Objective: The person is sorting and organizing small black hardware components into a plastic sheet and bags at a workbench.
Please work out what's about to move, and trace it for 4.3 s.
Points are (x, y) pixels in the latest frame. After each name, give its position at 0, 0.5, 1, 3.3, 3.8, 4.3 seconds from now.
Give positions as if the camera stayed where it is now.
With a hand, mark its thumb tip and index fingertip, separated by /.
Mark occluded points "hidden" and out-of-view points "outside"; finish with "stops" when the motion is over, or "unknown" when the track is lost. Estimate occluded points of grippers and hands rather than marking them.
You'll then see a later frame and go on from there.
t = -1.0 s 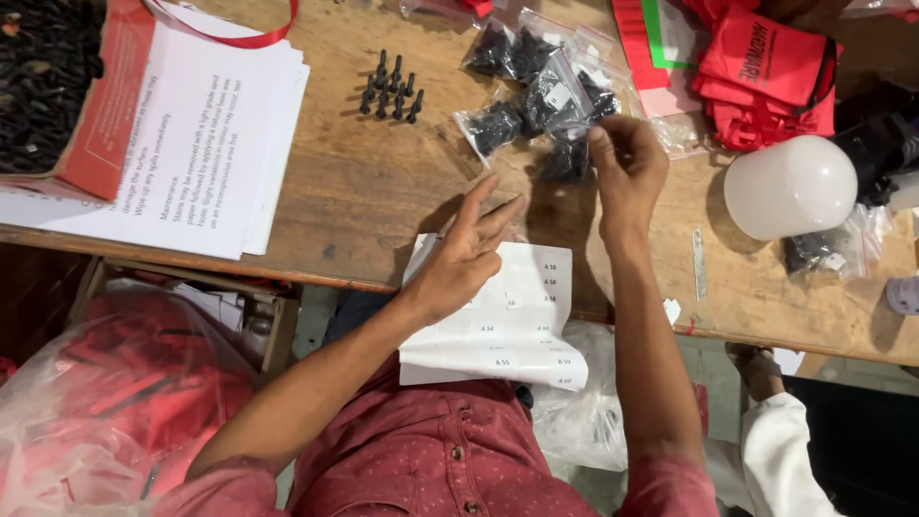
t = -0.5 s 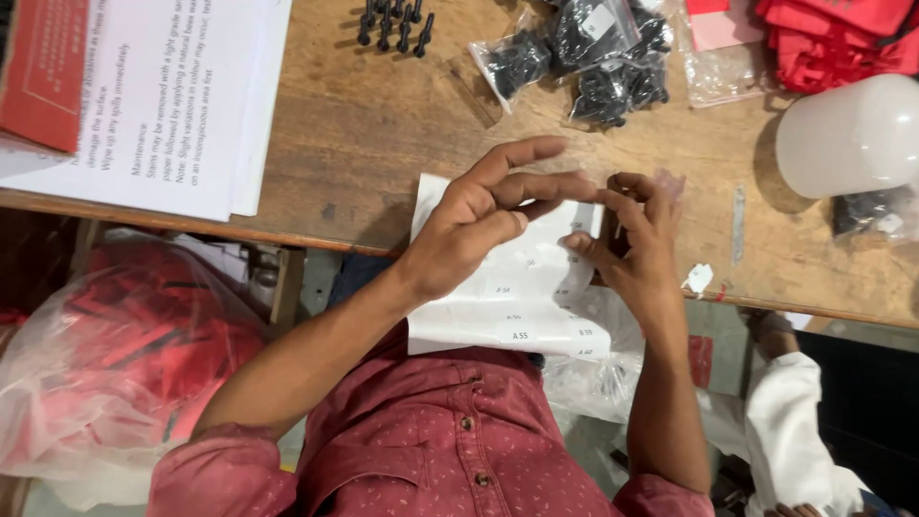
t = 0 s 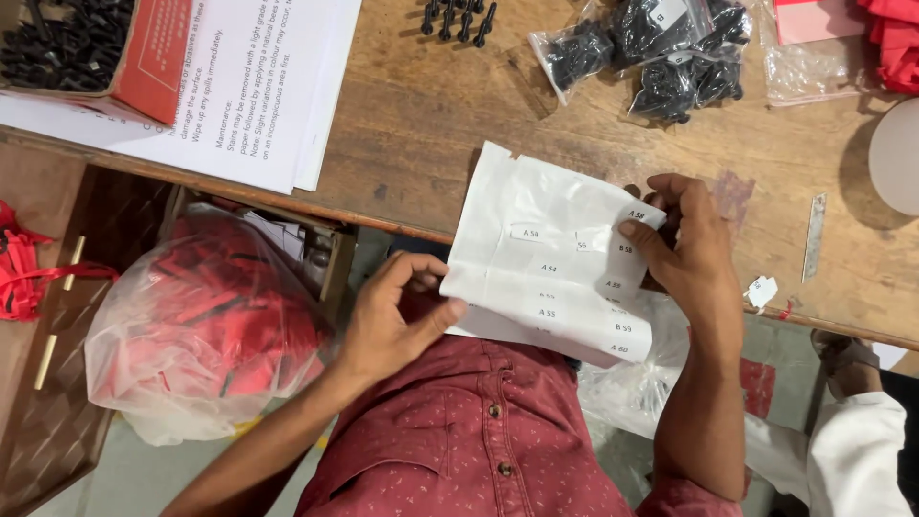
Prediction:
white label sticker sheets: (553, 258) (562, 272) (532, 323) (684, 330) (661, 321) (619, 329)
shallow wooden drawer: hidden hidden hidden hidden (596, 350) (556, 345)
left hand: (460, 302)/(444, 264) (491, 293)/(496, 271) (482, 303)/(495, 276) unknown
right hand: (623, 223)/(656, 187) (736, 241)/(735, 247) (581, 406)/(591, 352) (716, 362)/(710, 334) (639, 381)/(758, 327) (637, 357)/(714, 332)

